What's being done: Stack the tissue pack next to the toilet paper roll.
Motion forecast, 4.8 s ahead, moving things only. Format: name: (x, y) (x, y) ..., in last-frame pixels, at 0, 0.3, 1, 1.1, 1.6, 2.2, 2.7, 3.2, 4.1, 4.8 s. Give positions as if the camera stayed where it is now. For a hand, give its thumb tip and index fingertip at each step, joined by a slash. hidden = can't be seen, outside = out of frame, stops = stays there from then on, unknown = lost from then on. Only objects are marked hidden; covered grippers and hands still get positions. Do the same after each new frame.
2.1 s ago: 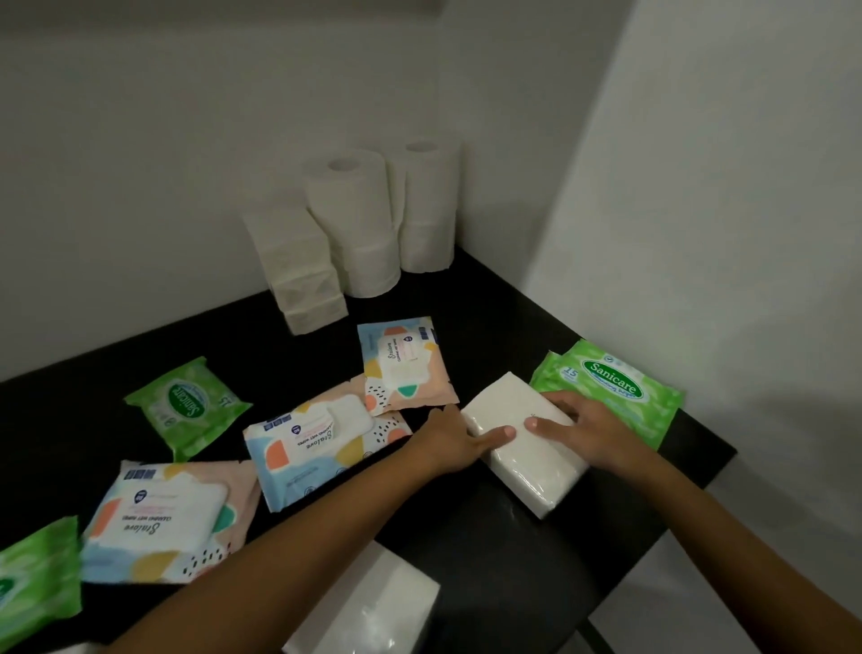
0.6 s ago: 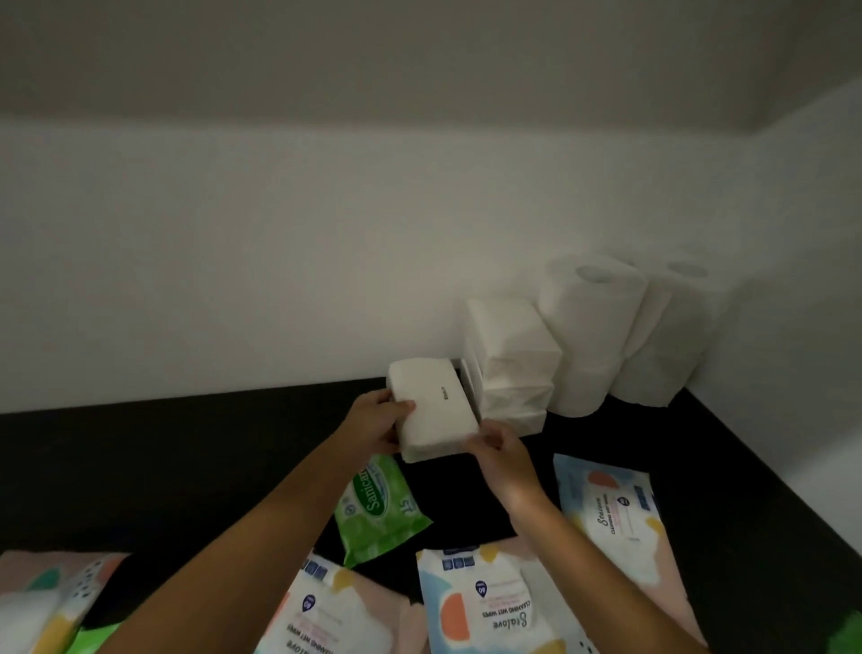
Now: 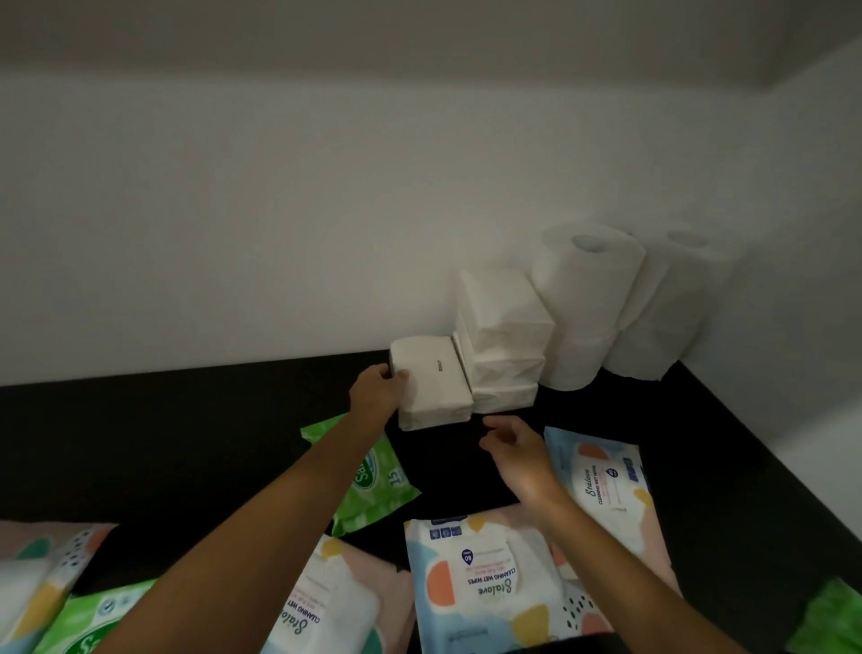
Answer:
white tissue pack: (431, 382) (436, 424) stops
white tissue pack: outside outside outside outside outside outside (452, 543) (419, 368) (434, 359) (429, 406)
left hand: (405, 368)/(386, 365) (402, 395)/(391, 380) outside outside outside outside outside/(390, 561) (400, 388)/(385, 367) (413, 358)/(405, 361) (313, 552)/(319, 506)
right hand: (483, 436)/(478, 418) (496, 450)/(488, 430) outside/(530, 622) outside outside outside (522, 578)/(513, 518) (487, 388)/(482, 375) (485, 433)/(479, 415) (415, 546)/(407, 511)

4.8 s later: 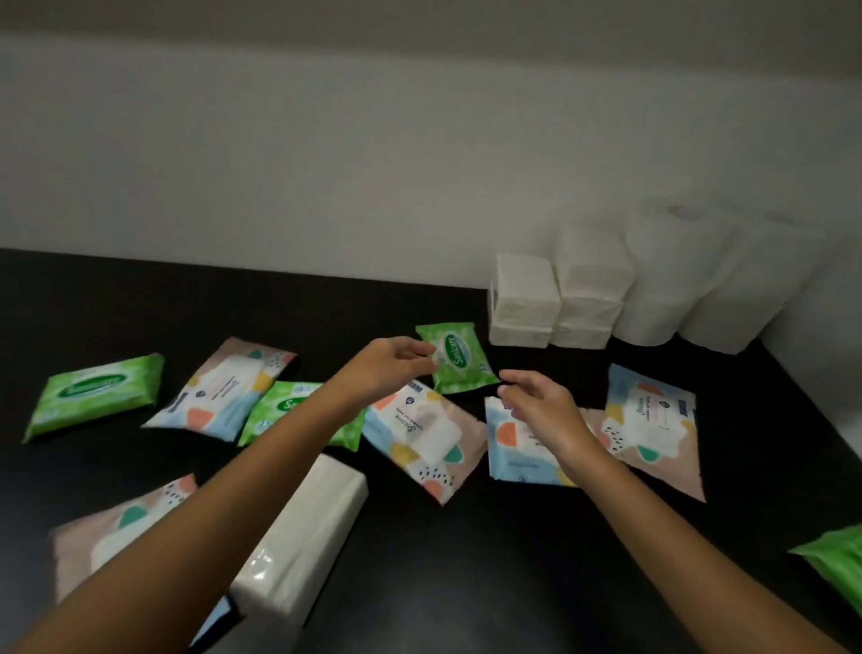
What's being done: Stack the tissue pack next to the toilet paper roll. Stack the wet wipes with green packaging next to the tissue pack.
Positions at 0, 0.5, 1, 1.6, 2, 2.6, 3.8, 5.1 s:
white tissue pack: (302, 539) (292, 532) (318, 512) (462, 341) (513, 261) (532, 257) stops
green Sanicare wipes pack: (457, 356) (457, 356) (457, 356) (457, 356) (457, 356) (457, 356) (457, 351) (446, 304)
left hand: (437, 361)/(440, 346) (290, 470)/(272, 443) (293, 490)/(286, 464) (441, 348)/(420, 309) (498, 260)/(492, 252) (518, 253)/(504, 250) (437, 333)/(419, 324) (435, 321)/(430, 308)
right hand: (498, 386)/(494, 370) (368, 489)/(382, 465) (325, 526)/(359, 470) (488, 337)/(498, 334) (530, 268)/(546, 265) (549, 278)/(564, 268) (500, 366)/(503, 359) (446, 336)/(458, 324)

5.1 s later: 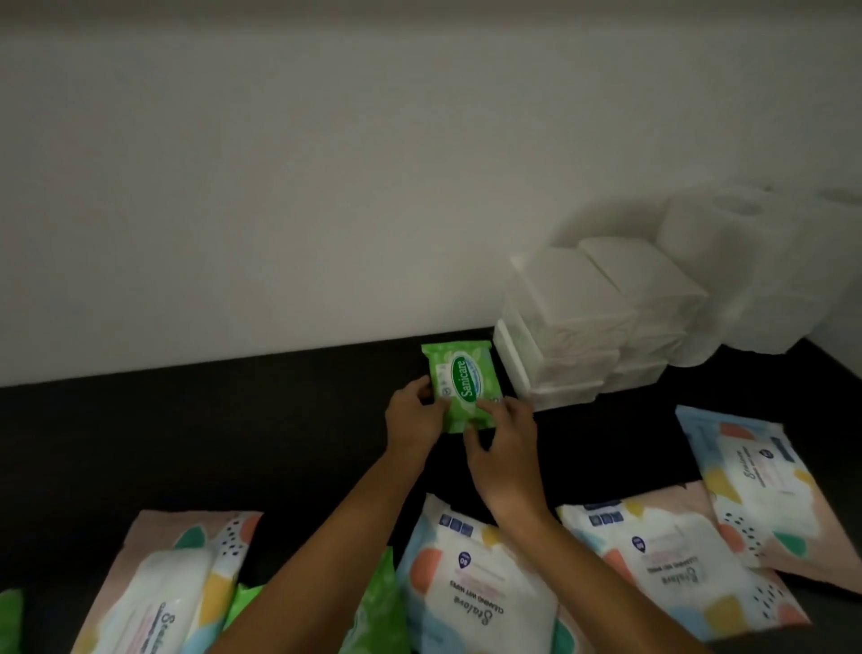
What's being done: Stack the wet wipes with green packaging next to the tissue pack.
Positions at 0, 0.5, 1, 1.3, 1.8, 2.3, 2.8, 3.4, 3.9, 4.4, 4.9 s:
green Sanicare wipes pack: (465, 383) (473, 381) (481, 410) stops
green Sanicare wipes pack: (357, 618) (357, 618) (357, 618) outside (316, 545) (437, 435) (475, 370) (471, 370) (471, 384) stops
green Sanicare wipes pack: (9, 622) (9, 622) (9, 622) (9, 622) (9, 622) (9, 622) (9, 622) (9, 622) (9, 622) (9, 622) outside
left hand: (444, 397)/(428, 375) (448, 398)/(432, 383) (319, 465)/(326, 442) (253, 515)/(261, 480) (261, 538)/(271, 532) (405, 417)/(413, 424) (452, 368)/(446, 357) (437, 364)/(422, 359) (407, 375)/(394, 367) (90, 512)/(103, 471) outside
right hand: (471, 421)/(477, 396) (479, 451)/(472, 426) (285, 647)/(288, 544) outside/(274, 544) (300, 586)/(344, 425) (463, 444)/(462, 421) (500, 406)/(497, 392) (515, 434)/(512, 415) (496, 437)/(493, 416) (230, 511)/(234, 478) outside

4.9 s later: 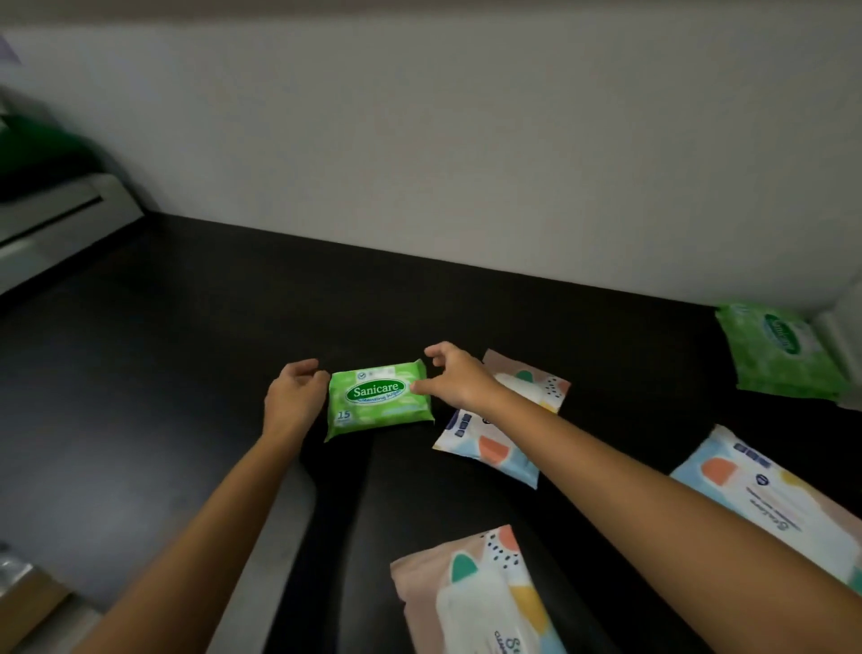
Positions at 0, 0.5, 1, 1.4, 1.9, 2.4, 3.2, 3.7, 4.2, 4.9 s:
green Sanicare wipes pack: (379, 396) (383, 396) (440, 342) (630, 367) (791, 342) (783, 330) (826, 350) stops
left hand: (323, 372)/(314, 365) (351, 381)/(351, 389) (421, 317)/(416, 308) (631, 326)/(629, 321) (783, 342)/(780, 337) (752, 321)/(734, 317) (823, 320)/(805, 325) outside outside outside
right hand: (407, 383)/(422, 347) (393, 411)/(419, 350) (465, 344)/(495, 308) (675, 379)/(668, 363) (835, 359)/(815, 354) (817, 391)/(822, 377) outside outside outside outside

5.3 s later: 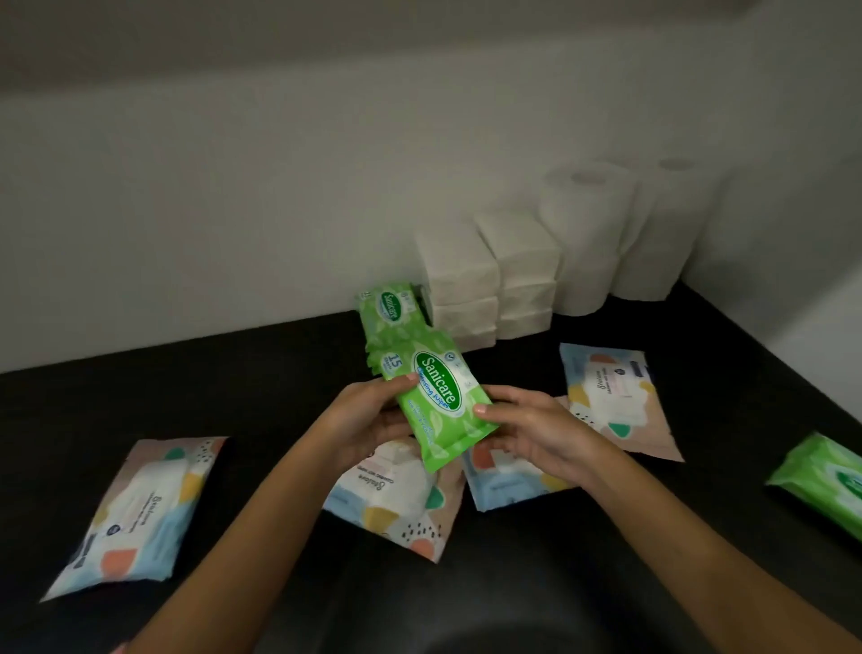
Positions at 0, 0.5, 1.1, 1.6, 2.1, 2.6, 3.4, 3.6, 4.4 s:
green Sanicare wipes pack: (436, 396) (372, 319) (392, 304) (391, 315) stops
green Sanicare wipes pack: (824, 480) (824, 480) (824, 480) (824, 480) (824, 480) (843, 498) (484, 392) (409, 373) (387, 292)
left hand: (420, 379)/(429, 384) (354, 328)/(365, 324) (374, 309)/(368, 314) (386, 300)/(387, 295) (633, 389)/(632, 377) (748, 463)/(735, 449) (460, 384)/(471, 386) (383, 358)/(399, 367) (380, 299)/(379, 294)
right hand: (469, 412)/(459, 395) (399, 332)/(398, 321) (445, 350)/(438, 343) (470, 358)/(462, 350) (714, 446)/(720, 421) (838, 540)/outside (502, 420)/(511, 386) (438, 400)/(431, 389) (407, 331)/(416, 315)

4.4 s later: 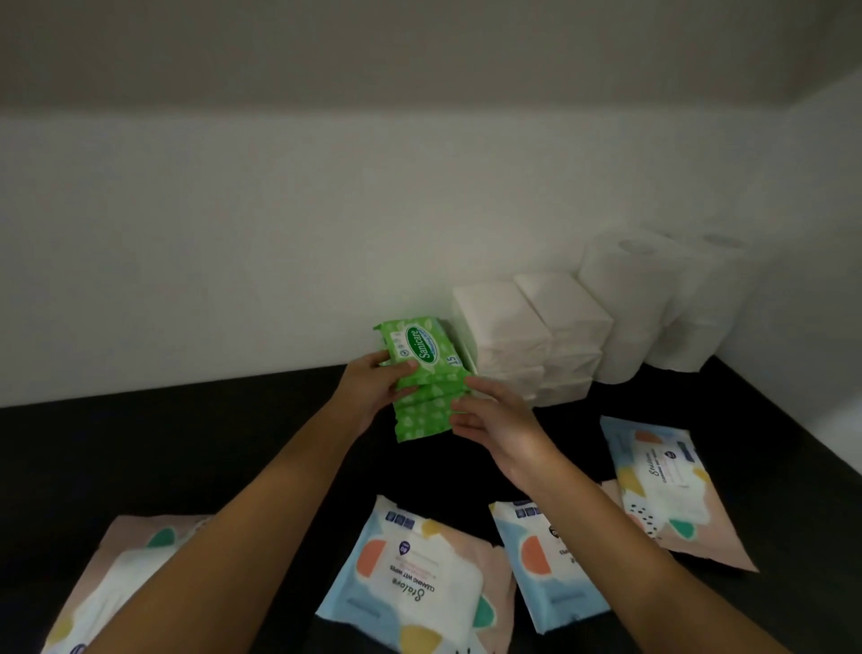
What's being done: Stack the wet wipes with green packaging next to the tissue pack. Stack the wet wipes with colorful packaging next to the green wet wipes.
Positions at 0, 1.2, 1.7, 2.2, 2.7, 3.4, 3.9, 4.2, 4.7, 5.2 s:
colorful pastel wipes pack: (669, 488) (669, 488) (673, 488) (716, 489) (617, 522) (286, 463) (269, 432) (237, 433) (241, 468) (241, 468)
colorful pastel wipes pack: (564, 556) (564, 556) (598, 561) (609, 563) (412, 536) (101, 518) (138, 489) (205, 450) (299, 399) (311, 416)
left hand: (419, 362)/(414, 354) (557, 481)/(534, 453) (597, 554)/(551, 475) (606, 555)/(571, 486) (413, 519)/(397, 481) (98, 510)/(113, 487) (142, 477)/(144, 475) (210, 438)/(212, 430) (279, 406)/(291, 392) (286, 425)/(286, 411)
right hand: (451, 402)/(456, 382) (645, 464)/(644, 439) (659, 489)/(706, 465) (686, 486)/(696, 468) (585, 503)/(578, 473) (305, 448)/(338, 428) (317, 416)/(353, 392) (312, 395)/(324, 393) (337, 404)/(345, 393) (338, 418)/(367, 403)

